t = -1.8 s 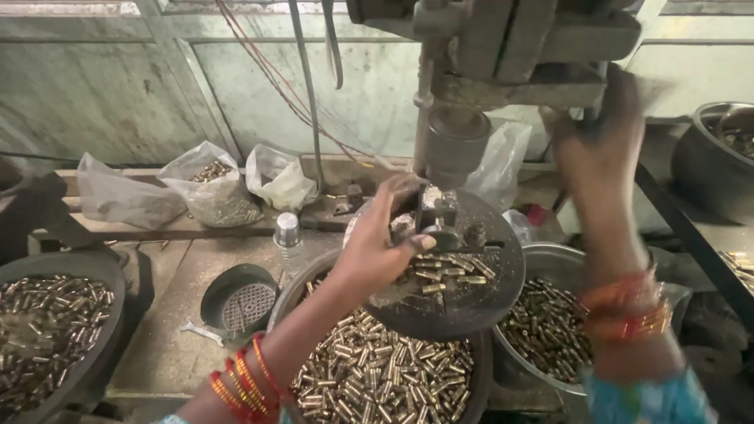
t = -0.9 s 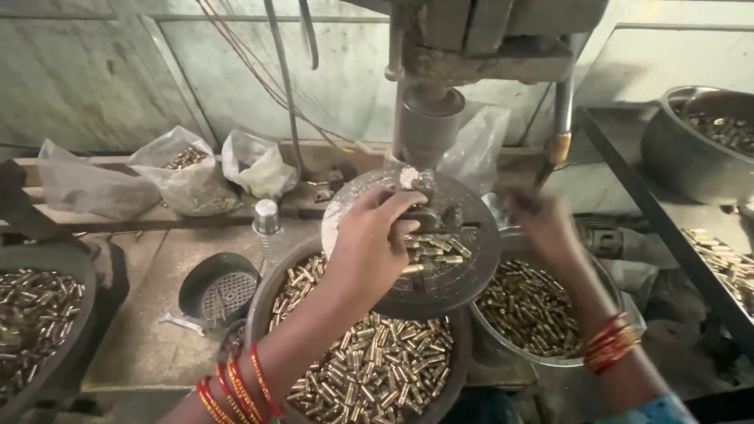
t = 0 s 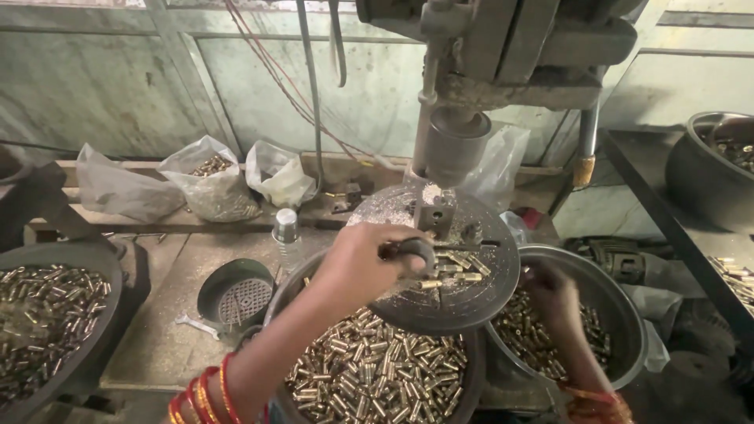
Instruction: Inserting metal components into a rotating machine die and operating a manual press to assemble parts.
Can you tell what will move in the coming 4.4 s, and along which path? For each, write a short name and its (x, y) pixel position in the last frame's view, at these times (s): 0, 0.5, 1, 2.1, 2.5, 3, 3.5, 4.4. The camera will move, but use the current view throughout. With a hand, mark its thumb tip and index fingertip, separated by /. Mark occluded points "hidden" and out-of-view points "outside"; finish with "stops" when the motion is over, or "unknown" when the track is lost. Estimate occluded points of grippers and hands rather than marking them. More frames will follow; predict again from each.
round dark metal die holder: (415, 253) (428, 246) (434, 244) (438, 229) (435, 241) (436, 238) (413, 264) (426, 260)
small brass pin: hidden (457, 244) hidden (438, 213) (434, 225) hidden hidden hidden
left hand: (421, 267)/(431, 245) (427, 250)/(444, 229) (428, 253)/(433, 229) (423, 236)/(419, 178) (419, 236)/(408, 189) (423, 246)/(440, 222) (419, 274)/(429, 257) (426, 266)/(429, 252)
right hand: (526, 278)/(523, 263) (471, 247)/(470, 237) (469, 242)/(468, 221) (562, 88)/(558, 65) (547, 146)/(547, 133) (506, 304)/(500, 288) (498, 298)/(497, 295) (464, 255)/(466, 242)

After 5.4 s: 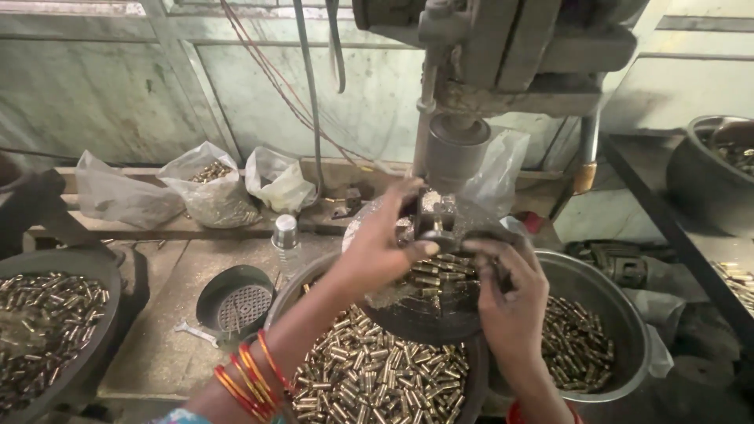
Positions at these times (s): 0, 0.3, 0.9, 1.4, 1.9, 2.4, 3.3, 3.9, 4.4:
round dark metal die holder: (438, 241) (441, 240) (440, 243) (441, 241) (431, 256) (415, 246) (436, 235) stops
metal press lever with taped tip: (589, 150) (591, 127) (587, 133) (583, 138) stops
small brass pin: hidden hidden hidden hidden hidden (474, 250) (433, 220) stops
left hand: (439, 248)/(417, 176) (436, 246)/(417, 177) (431, 245)/(421, 190) (442, 251)/(448, 225) (442, 268)/(447, 255) (416, 251)/(435, 230) (423, 239)/(409, 195) (430, 240)/(414, 182) (435, 234)/(411, 176)
right hand: (489, 257)/(479, 240) (563, 112)/(604, 77) (543, 93)/(544, 85) (506, 311)/(506, 304) (512, 302)/(507, 292) (493, 254)/(489, 241) (477, 260)/(467, 239) (559, 108)/(580, 81) (529, 94)/(531, 93)

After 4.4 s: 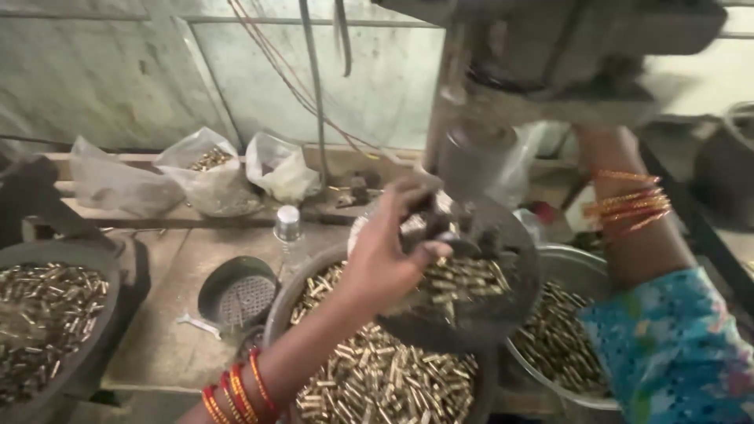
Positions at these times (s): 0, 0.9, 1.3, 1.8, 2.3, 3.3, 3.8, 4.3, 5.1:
round dark metal die holder: (454, 246) (450, 260) (433, 255) (439, 263) (436, 249) (454, 248) (452, 250) (452, 248) (435, 258)
small brass pin: hidden hidden (531, 258) (468, 259) (448, 228) (454, 231) hidden hidden hidden
left hand: (451, 249)/(426, 184) (456, 269)/(465, 257) (437, 267)/(450, 242) (435, 263)/(456, 251) (434, 260)/(449, 231) (434, 251)/(435, 186) (434, 252)/(439, 214) (457, 257)/(465, 233) (437, 266)/(457, 244)
right hand: (556, 91)/(558, 89) (514, 295)/(508, 292) (549, 264)/(550, 252) (490, 259)/(484, 248) (495, 249)/(492, 230) (586, 95)/(604, 60) (566, 181)/(566, 169) (515, 293)/(511, 288) (485, 254)/(483, 243)

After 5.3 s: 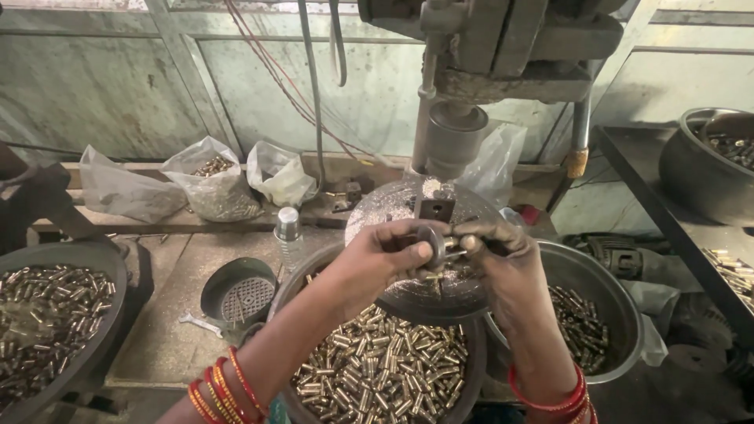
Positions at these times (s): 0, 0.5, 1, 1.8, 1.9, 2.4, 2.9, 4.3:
round dark metal die holder: (431, 246) (441, 228) (441, 227) (442, 229) (444, 229) (441, 231) (411, 244) (437, 226)
small brass pin: (454, 244) (446, 229) (439, 214) hidden hidden hidden hidden hidden
left hand: (429, 249)/(445, 231) (434, 239)/(440, 218) (432, 229)/(414, 166) (426, 232)/(428, 197) (428, 238)/(445, 214) (436, 243)/(451, 220) (417, 256)/(423, 234) (422, 230)/(421, 192)
right hand: (466, 240)/(463, 231) (482, 233)/(475, 217) (550, 112)/(600, 76) (547, 162)/(535, 158) (521, 224)/(515, 219) (485, 289)/(487, 279) (534, 273)/(532, 261) (488, 242)/(475, 224)

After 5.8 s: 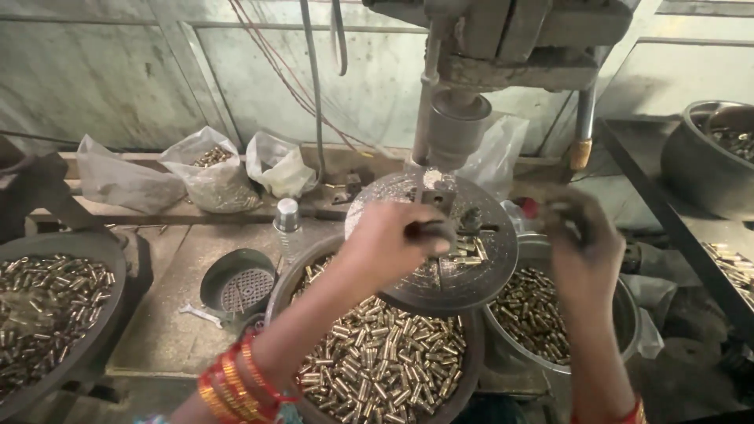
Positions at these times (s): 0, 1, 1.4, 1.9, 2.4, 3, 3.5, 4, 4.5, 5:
round dark metal die holder: (434, 233) (348, 247) (336, 245) (340, 222) (344, 194) (392, 360) (405, 335) (418, 308) (432, 280) (436, 279)
handful of brass pins: (461, 252) (402, 257) (367, 255) hidden hidden hidden hidden hidden hidden hidden
small brass pin: hidden hidden hidden hidden hidden hidden hidden hidden (497, 263) (456, 269)
left hand: (442, 242)/(450, 232) (351, 249)/(353, 237) (332, 245)/(335, 238) (308, 262)/(328, 254) (351, 198)/(352, 184) (388, 352)/(403, 343) (411, 266)/(443, 265) (417, 286)/(444, 273) (429, 284)/(449, 272) (430, 283)/(440, 272)
right hand: (551, 219)/(550, 197) (422, 263)/(409, 229) (381, 265)/(372, 230) (321, 300)/(303, 263) (545, 286)/(533, 259) (526, 321)/(519, 289) (520, 313)/(522, 306) (546, 287)/(543, 275) (515, 266)/(515, 254) (471, 267)/(467, 257)

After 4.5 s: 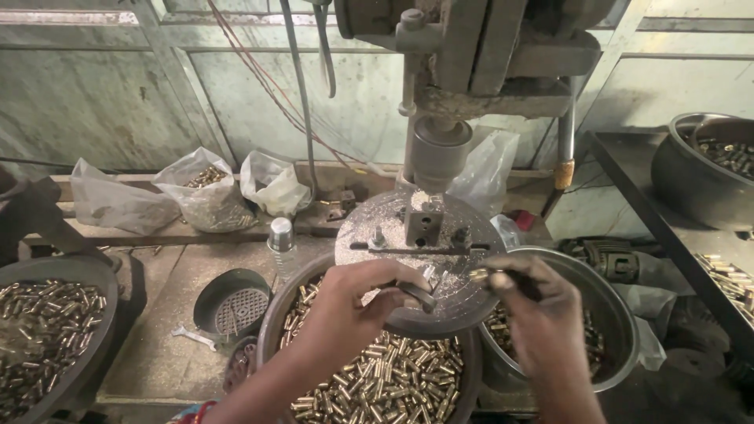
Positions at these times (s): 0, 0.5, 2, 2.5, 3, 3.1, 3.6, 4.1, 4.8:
round dark metal die holder: (412, 294) (417, 292) (425, 242) (424, 240) (426, 240) (426, 237) (395, 249) (404, 255) (416, 244)
small brass pin: (479, 274) (438, 282) (424, 226) (423, 226) hidden hidden hidden hidden hidden
small brass pin: hidden hidden hidden hidden hidden hidden (489, 253) (428, 253) (420, 223)
left hand: (409, 298)/(428, 285) (411, 297)/(421, 286) (411, 241)/(399, 185) (407, 242)/(399, 203) (418, 249)/(434, 223) (421, 249)/(435, 225) (394, 262)/(408, 239) (397, 256)/(413, 254) (407, 251)/(413, 228)
right hand: (497, 277)/(496, 265) (453, 280)/(449, 269) (531, 96)/(544, 70) (530, 169)/(533, 158) (479, 285)/(476, 276) (486, 280)/(478, 282) (504, 261)/(506, 244) (444, 255)/(439, 244) (454, 262)/(442, 243)

